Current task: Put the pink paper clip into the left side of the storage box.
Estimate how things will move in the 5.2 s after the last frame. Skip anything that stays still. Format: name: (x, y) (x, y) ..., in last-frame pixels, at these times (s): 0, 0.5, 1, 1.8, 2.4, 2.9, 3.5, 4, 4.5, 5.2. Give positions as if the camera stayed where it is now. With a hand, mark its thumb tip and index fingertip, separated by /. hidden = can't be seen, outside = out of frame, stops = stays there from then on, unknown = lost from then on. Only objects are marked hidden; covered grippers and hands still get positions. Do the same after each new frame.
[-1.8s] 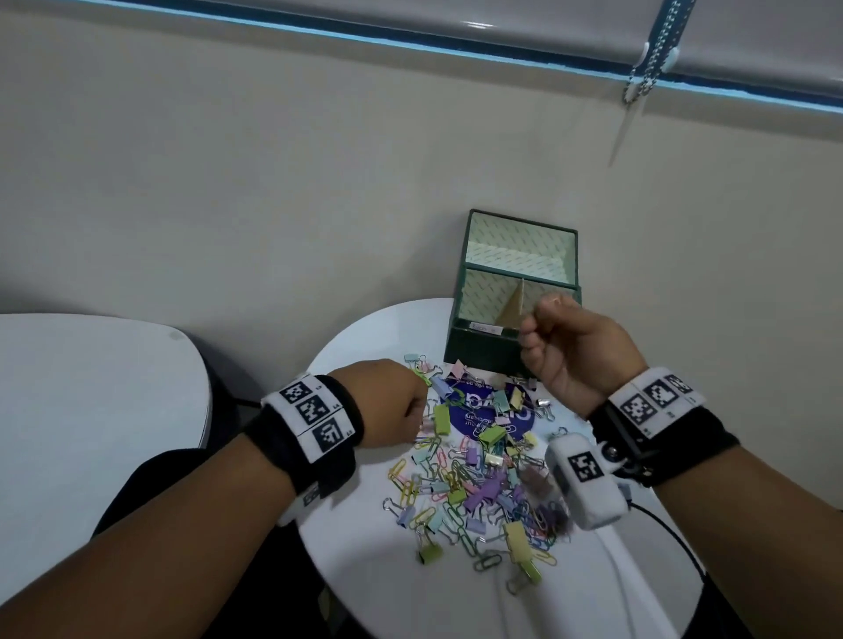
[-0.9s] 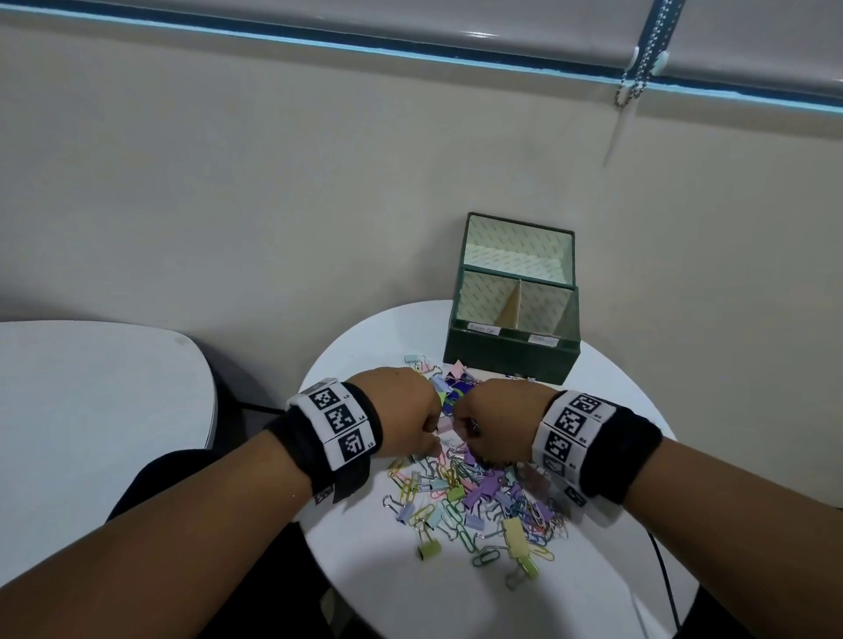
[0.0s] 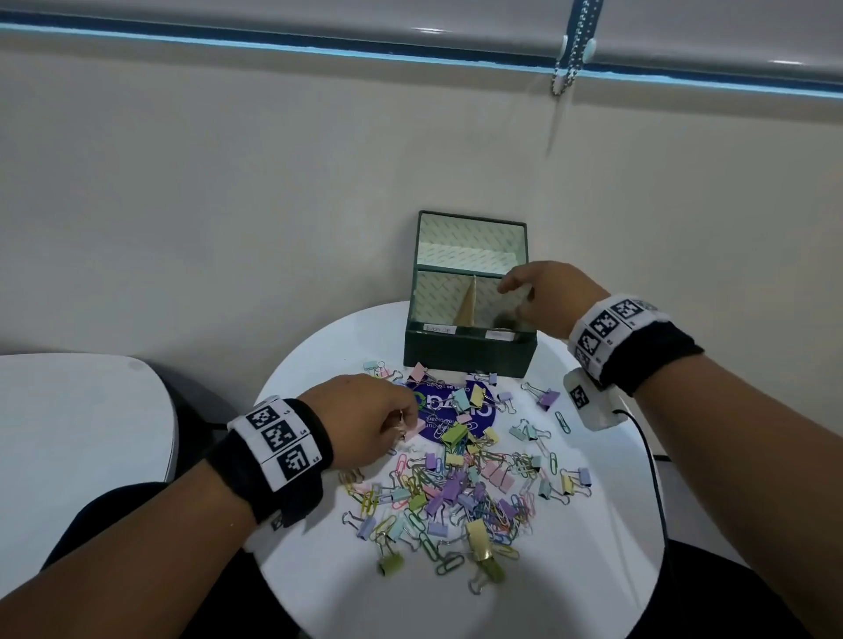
pale pink paper clip: hidden hidden hidden hidden hidden hidden hidden (516, 476) (501, 318) hidden
left hand: (398, 426)/(413, 424) (470, 327)/(484, 325) (533, 347)/(530, 348) (520, 460)/(510, 456) (514, 448)/(519, 438) (511, 465)/(505, 464) (493, 292)/(485, 300) (426, 338)/(425, 345) (415, 415)/(418, 415) (407, 433)/(411, 420)
right hand: (515, 308)/(499, 294) (561, 417)/(575, 421) (567, 396)/(558, 400) (565, 459)/(565, 455) (576, 466)/(576, 463) (560, 408)/(562, 411) (540, 496)/(535, 470) (517, 481)/(515, 465) (505, 327)/(507, 331) (441, 414)/(428, 411)

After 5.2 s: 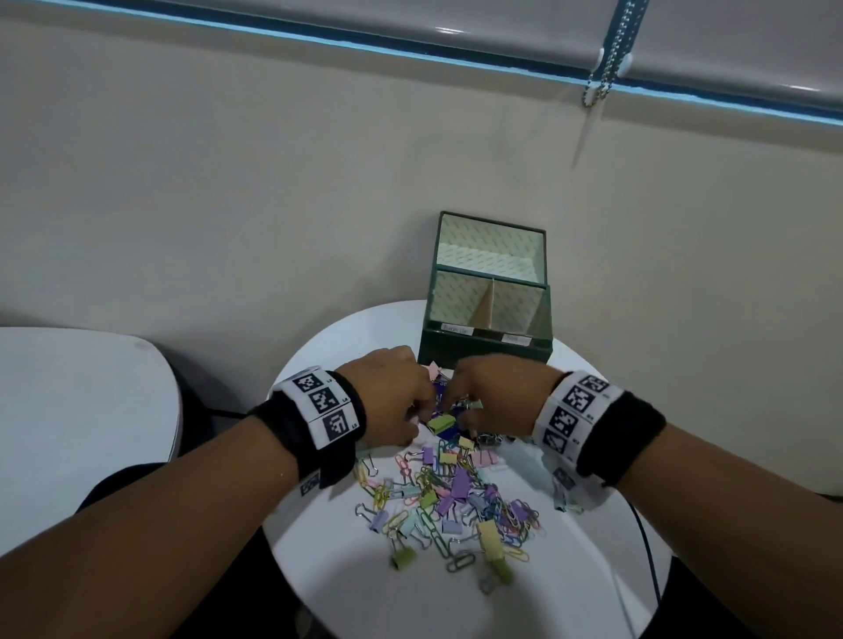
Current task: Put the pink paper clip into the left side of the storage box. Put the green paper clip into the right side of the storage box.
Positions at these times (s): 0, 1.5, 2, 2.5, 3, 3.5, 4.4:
left hand: (422, 430)/(425, 418) (423, 395)/(427, 397) (416, 432)/(414, 430) (409, 421)/(406, 431) (419, 416)/(411, 423) (521, 308)/(509, 309) (491, 448)/(472, 436)
right hand: (457, 413)/(442, 409) (481, 358)/(470, 353) (467, 423)/(464, 425) (521, 314)/(513, 308) (511, 446)/(518, 436) (510, 430)/(505, 433) (509, 448)/(491, 444)

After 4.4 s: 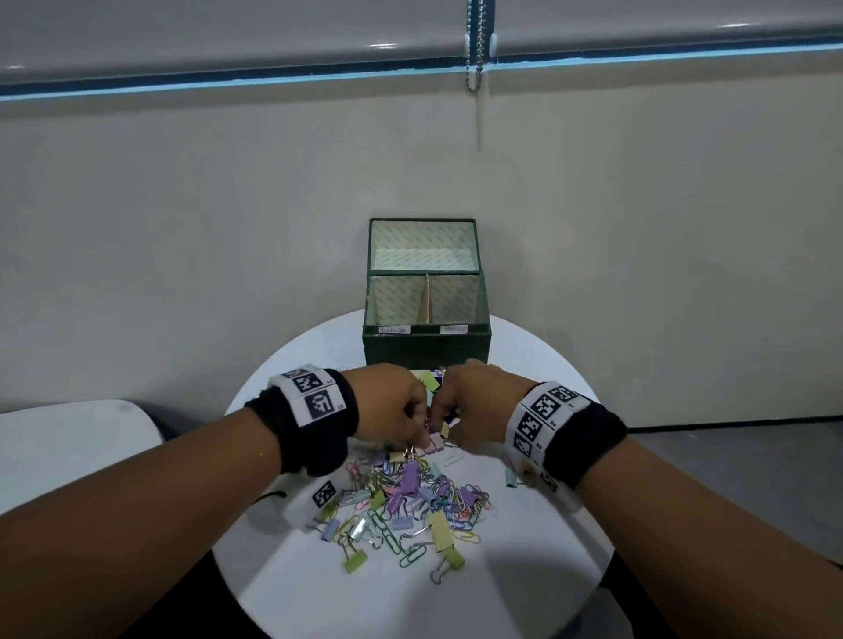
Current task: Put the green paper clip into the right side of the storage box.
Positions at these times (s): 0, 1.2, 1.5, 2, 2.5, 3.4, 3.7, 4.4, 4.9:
left hand: (433, 440)/(412, 432) (371, 403)/(390, 412) (394, 444)/(411, 436) (363, 444)/(375, 436) (379, 443)/(378, 444) (448, 298)/(441, 304) (401, 421)/(413, 409) (357, 448)/(366, 443) (364, 451)/(379, 442)
right hand: (454, 436)/(431, 436) (447, 416)/(446, 417) (442, 404)/(437, 416) (409, 441)/(400, 444) (438, 354)/(441, 354) (506, 388)/(489, 400) (499, 480)/(475, 460) (499, 425)/(511, 433) (510, 423)/(492, 432)

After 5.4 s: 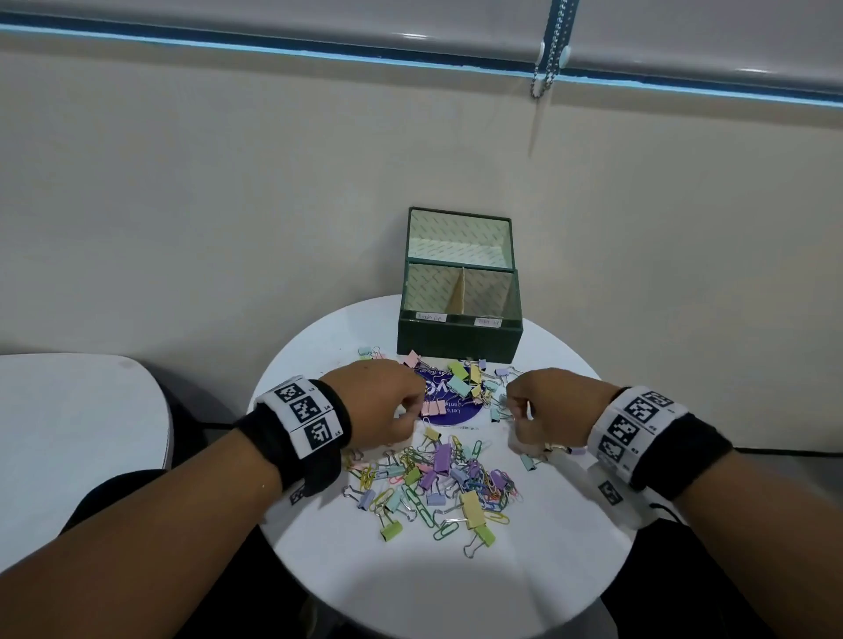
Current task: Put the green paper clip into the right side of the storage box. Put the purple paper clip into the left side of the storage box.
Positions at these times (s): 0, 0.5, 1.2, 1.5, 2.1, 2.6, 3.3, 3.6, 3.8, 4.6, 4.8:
left hand: (415, 412)/(412, 418) (416, 433)/(403, 432) (408, 392)/(386, 410) (407, 399)/(415, 419) (423, 460)/(407, 432) (424, 445)/(404, 416) (490, 285)/(489, 282) (472, 290)/(487, 287) (448, 318)/(451, 318) (344, 445)/(361, 445) (345, 453)/(352, 447)
right hand: (524, 428)/(526, 425) (521, 440)/(528, 442) (520, 387)/(523, 380) (487, 417)/(484, 415) (508, 330)/(510, 336) (493, 287)/(482, 278) (536, 394)/(521, 405) (527, 395)/(516, 408) (509, 403)/(503, 416) (452, 424)/(438, 413) (450, 430)/(432, 418)

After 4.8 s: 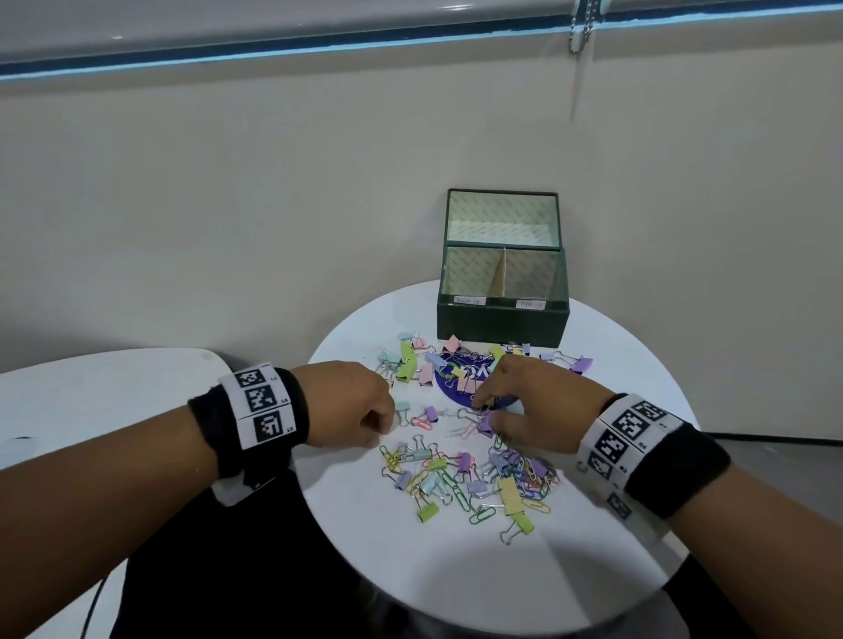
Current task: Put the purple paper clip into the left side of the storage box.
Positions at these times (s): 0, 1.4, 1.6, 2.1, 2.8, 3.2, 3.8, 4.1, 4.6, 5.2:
yellow paper clip: hidden (373, 383) (363, 369) (500, 259) hidden hidden hidden hidden hidden hidden
left hand: (381, 436)/(389, 430) (361, 395)/(357, 392) (367, 372)/(360, 365) (493, 266)/(491, 270) (442, 333)/(447, 334) (433, 376)/(437, 383) (443, 399)/(462, 399) (476, 406)/(519, 386) (462, 379)/(464, 374) (478, 397)/(471, 398)
right hand: (485, 416)/(467, 403) (476, 397)/(484, 415) (465, 436)/(479, 429) (485, 422)/(485, 425) (527, 265)/(527, 275) (542, 275)/(530, 269) (518, 402)/(512, 403) (532, 371)/(530, 367) (514, 400)/(488, 395) (543, 287)/(550, 301)

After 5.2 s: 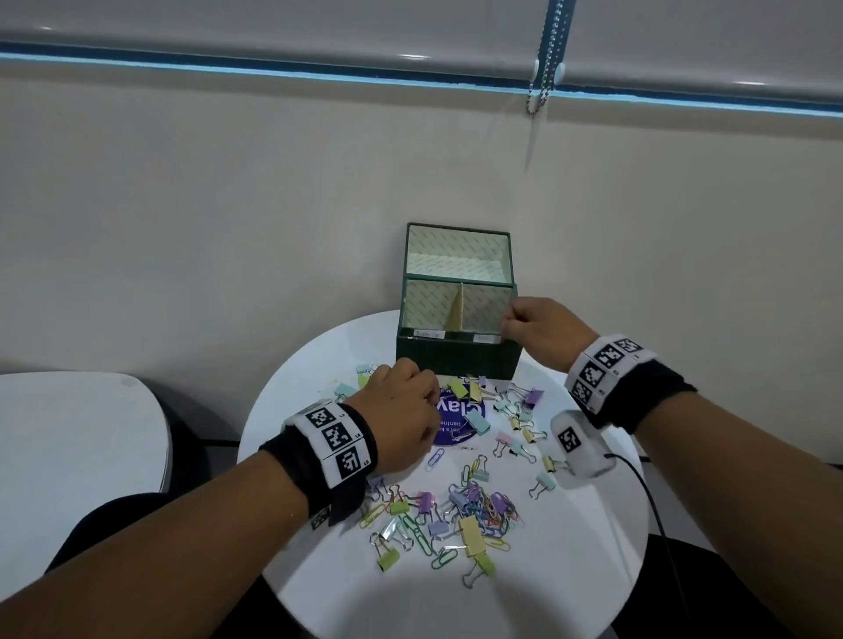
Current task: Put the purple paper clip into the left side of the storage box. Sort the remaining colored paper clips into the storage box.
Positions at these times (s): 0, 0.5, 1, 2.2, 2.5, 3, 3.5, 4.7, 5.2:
large yellow binder clip: (472, 535) (472, 535) (472, 535) (472, 535) (472, 535) (464, 523) (468, 505) stops
left hand: (439, 433)/(431, 433) (441, 423)/(441, 435) (440, 443)/(435, 446) (442, 455)/(441, 452) (467, 524)/(467, 478) (434, 463)/(439, 462) (460, 489)/(454, 464) (448, 454)/(442, 453) (479, 310)/(468, 318)
right hand: (501, 324)/(507, 338) (488, 343)/(482, 349) (486, 468)/(471, 445) (481, 467)/(458, 471) (483, 454)/(483, 461) (490, 469)/(501, 472) (473, 501)/(484, 482) (488, 464)/(490, 469) (481, 438)/(490, 450)

